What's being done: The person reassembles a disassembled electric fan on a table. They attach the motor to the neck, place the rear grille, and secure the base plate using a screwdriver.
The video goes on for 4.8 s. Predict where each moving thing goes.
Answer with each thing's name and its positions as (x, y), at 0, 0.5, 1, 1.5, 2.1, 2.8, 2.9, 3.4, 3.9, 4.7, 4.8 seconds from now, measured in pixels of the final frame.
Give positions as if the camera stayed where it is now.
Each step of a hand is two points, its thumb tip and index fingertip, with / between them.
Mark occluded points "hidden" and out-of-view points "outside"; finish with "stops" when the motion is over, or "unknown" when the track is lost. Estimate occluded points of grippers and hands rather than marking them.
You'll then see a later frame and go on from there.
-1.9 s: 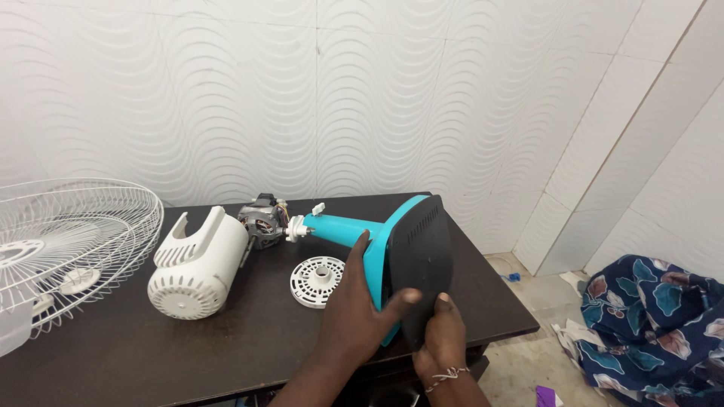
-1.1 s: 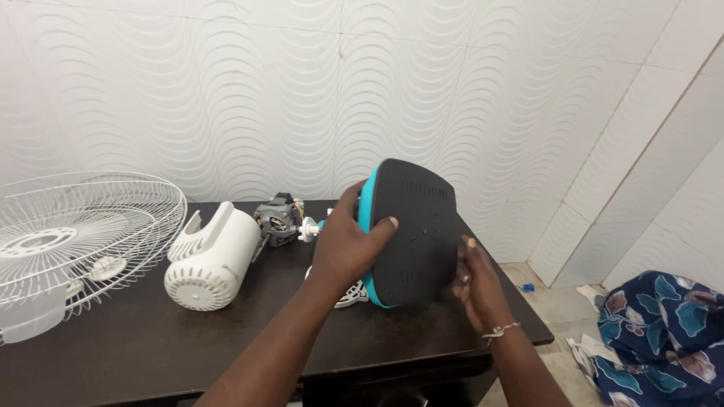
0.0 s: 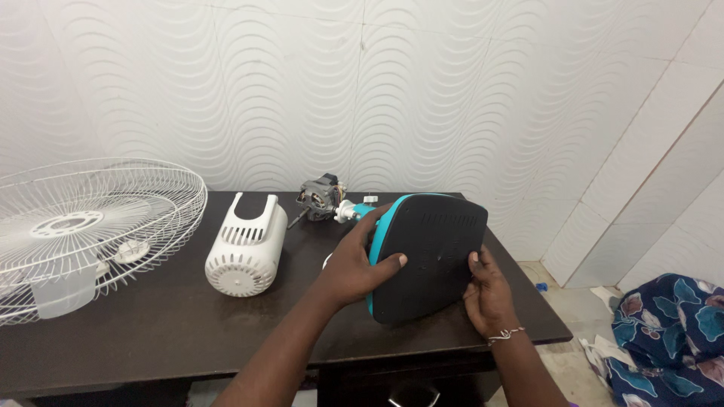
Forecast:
turquoise fan stand with motor: (380, 228) (381, 219) (380, 219) (394, 221) (394, 223) (392, 219) (392, 220) (391, 220) (375, 213) (378, 209) (379, 205)
black base plate: (430, 258) (424, 268) (432, 264) (430, 263) (426, 264) (427, 263) (427, 264) (427, 263) (408, 262) (416, 256) (417, 252)
left hand: (403, 262)/(392, 205) (390, 279)/(380, 225) (409, 274)/(387, 225) (409, 282)/(384, 227) (402, 281)/(382, 232) (402, 271)/(381, 230) (403, 267)/(380, 230) (407, 275)/(382, 228) (373, 272)/(353, 236) (386, 260)/(365, 225) (388, 254)/(363, 219)
right hand: (473, 252)/(462, 237) (463, 259)/(467, 229) (489, 242)/(469, 232) (489, 225)/(470, 220) (483, 230)/(460, 227) (475, 231)/(479, 227) (475, 232)/(481, 229) (480, 228)/(482, 230) (473, 216)/(470, 212) (480, 209)/(458, 205) (488, 219)/(454, 213)

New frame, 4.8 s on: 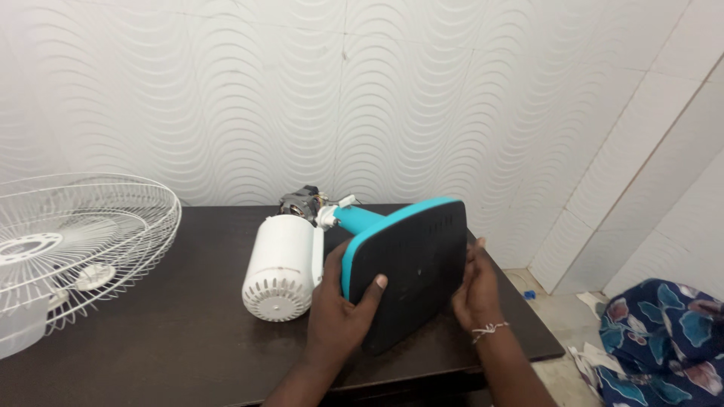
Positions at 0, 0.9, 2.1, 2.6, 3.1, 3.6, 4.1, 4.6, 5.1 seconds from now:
turquoise fan stand with motor: (371, 224) (375, 227) (386, 235) (391, 242) (391, 241) (397, 235) (403, 233) (411, 233) (415, 248)
black base plate: (412, 272) (423, 262) (427, 262) (440, 268) (440, 265) (447, 263) (452, 265) (451, 263) (443, 270)
white motor housing: (282, 268) (282, 268) (282, 268) (282, 268) (236, 256) (254, 260) stops
round white perforated cover: (326, 291) (326, 291) (326, 291) (326, 291) (326, 291) (321, 290) (310, 293) stops
left hand: (382, 277)/(356, 240) (400, 271)/(374, 233) (417, 306)/(378, 247) (334, 312)/(339, 286) (321, 307)/(315, 270) (302, 292)/(309, 282) (373, 295)/(376, 283) (394, 296)/(391, 291) (375, 230)/(371, 226)
right hand: (483, 237)/(447, 230) (475, 253)/(448, 244) (488, 198)/(455, 222) (497, 203)/(460, 215) (500, 207)/(461, 211) (495, 202)/(467, 210) (495, 201)/(466, 210) (497, 204)/(463, 213) (503, 216)/(497, 214)

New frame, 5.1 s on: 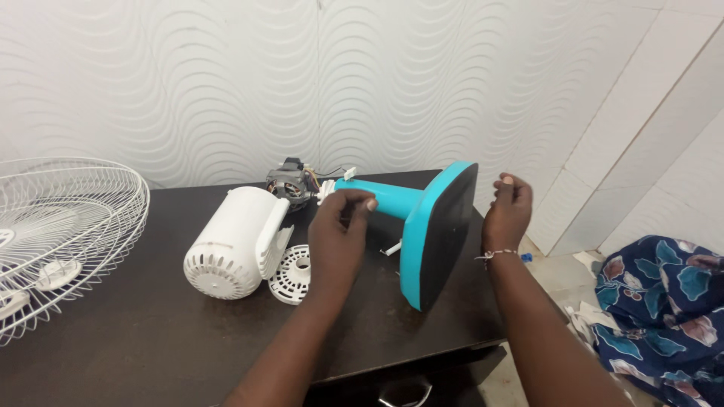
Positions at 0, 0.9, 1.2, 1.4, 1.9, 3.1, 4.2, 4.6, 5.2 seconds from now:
turquoise fan stand with motor: (407, 205) (407, 205) (427, 216) (409, 201) stops
white motor housing: (236, 243) (236, 243) (236, 243) (236, 243) (236, 243) (236, 243) (240, 231) (219, 235) (206, 241)
round white perforated cover: (294, 275) (294, 275) (294, 275) (294, 275) (294, 275) (294, 275) (312, 275) (298, 279) (304, 276)
small metal screw: (369, 205) (457, 214) (467, 214) (456, 221) (446, 220) (444, 216) (462, 212) stops
left hand: (371, 202)/(368, 198) (455, 212)/(443, 178) (453, 219)/(435, 183) (449, 227)/(435, 179) (447, 233)/(433, 185) (446, 233)/(434, 181) (254, 261)/(239, 233) (211, 267)/(200, 239) (226, 285)/(226, 246)
right hand: (510, 178)/(502, 176) (464, 212)/(457, 208) (478, 212)/(461, 222) (466, 219)/(452, 228) (451, 216)/(442, 232) (453, 215)/(446, 216) (317, 323)/(316, 286) (314, 318)/(304, 300) (360, 257)/(374, 237)

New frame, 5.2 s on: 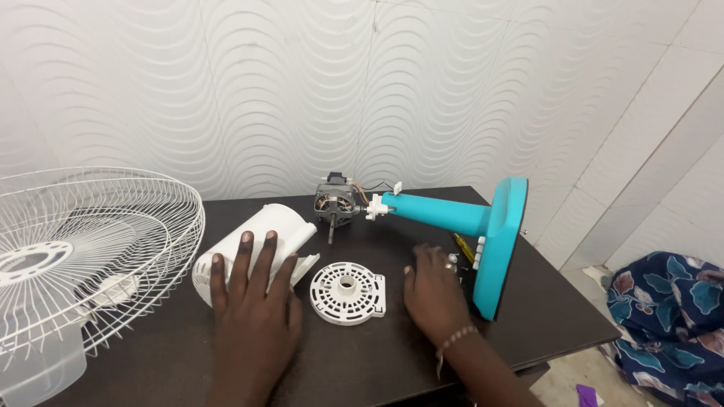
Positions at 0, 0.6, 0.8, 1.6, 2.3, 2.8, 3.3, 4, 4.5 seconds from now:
turquoise fan stand with motor: (475, 220) (475, 220) (475, 220) (475, 220) (475, 220) (464, 211) (457, 206) stops
white motor housing: (258, 251) (262, 251) (264, 251) (263, 249) (276, 258) stops
yellow screwdriver: (464, 246) (463, 236) (418, 231) (382, 237) (500, 216) (585, 249) (576, 247) stops
left hand: (290, 295)/(291, 257) (289, 288)/(289, 261) (291, 290)/(291, 262) (291, 294)/(294, 263) (381, 284)/(387, 249) (537, 242)/(523, 175) (520, 232)/(520, 186) stops
right hand: (407, 267)/(418, 247) (409, 230)/(442, 223) (401, 239)/(419, 241) (387, 243)/(394, 241) (501, 226)/(506, 200) (586, 253)/(587, 243) (577, 252)/(579, 244) stops

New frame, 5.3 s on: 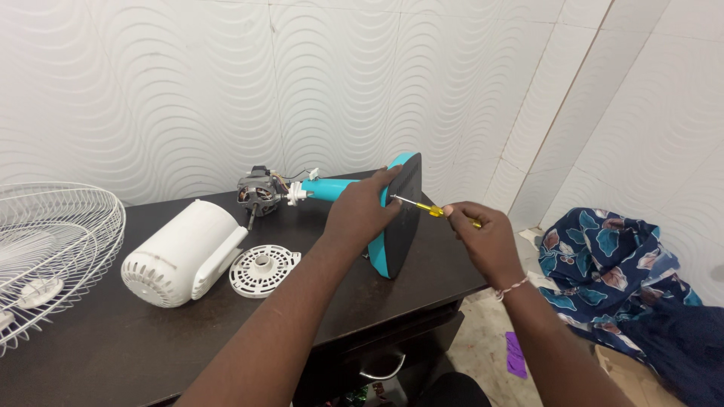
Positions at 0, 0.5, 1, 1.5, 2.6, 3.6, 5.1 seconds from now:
turquoise fan stand with motor: (343, 189) (342, 190) (344, 192) (340, 193) (343, 190) (341, 187) (320, 192)
yellow screwdriver: (439, 211) (441, 198) (445, 198) (440, 199) (440, 199) (437, 199) (433, 196)
right hand: (445, 209)/(442, 214) (439, 199)/(447, 196) (443, 199)/(453, 199) (440, 197)/(454, 202) (453, 193)/(456, 187) (444, 198)/(472, 173) (432, 192)/(452, 168)

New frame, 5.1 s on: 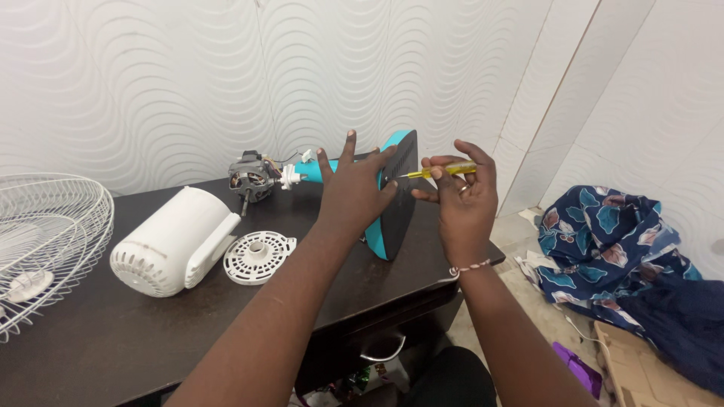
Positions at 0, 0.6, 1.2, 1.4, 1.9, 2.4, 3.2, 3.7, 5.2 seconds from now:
turquoise fan stand with motor: (318, 172) (322, 169) (323, 168) (324, 169) (324, 171) (323, 170) (373, 168) stops
black base plate: (399, 200) (399, 196) (401, 196) (400, 198) (400, 199) (399, 199) (405, 182) stops
yellow screwdriver: (437, 172) (436, 170) (438, 177) (436, 179) (437, 183) (438, 191) (367, 243) (323, 250) (302, 214)
left hand: (394, 188)/(393, 145) (394, 188)/(392, 144) (395, 188)/(394, 144) (394, 190)/(393, 144) (394, 191)/(392, 144) (394, 190)/(392, 145) (340, 216)/(331, 156) (335, 226)/(338, 217) (373, 221)/(367, 220)
right hand: (436, 168)/(457, 142) (439, 167)/(456, 143) (442, 171)/(466, 144) (436, 177)/(456, 162) (441, 174)/(458, 165) (440, 191)/(456, 184) (371, 250)/(376, 241) (324, 270)/(322, 262) (343, 253)/(340, 252)

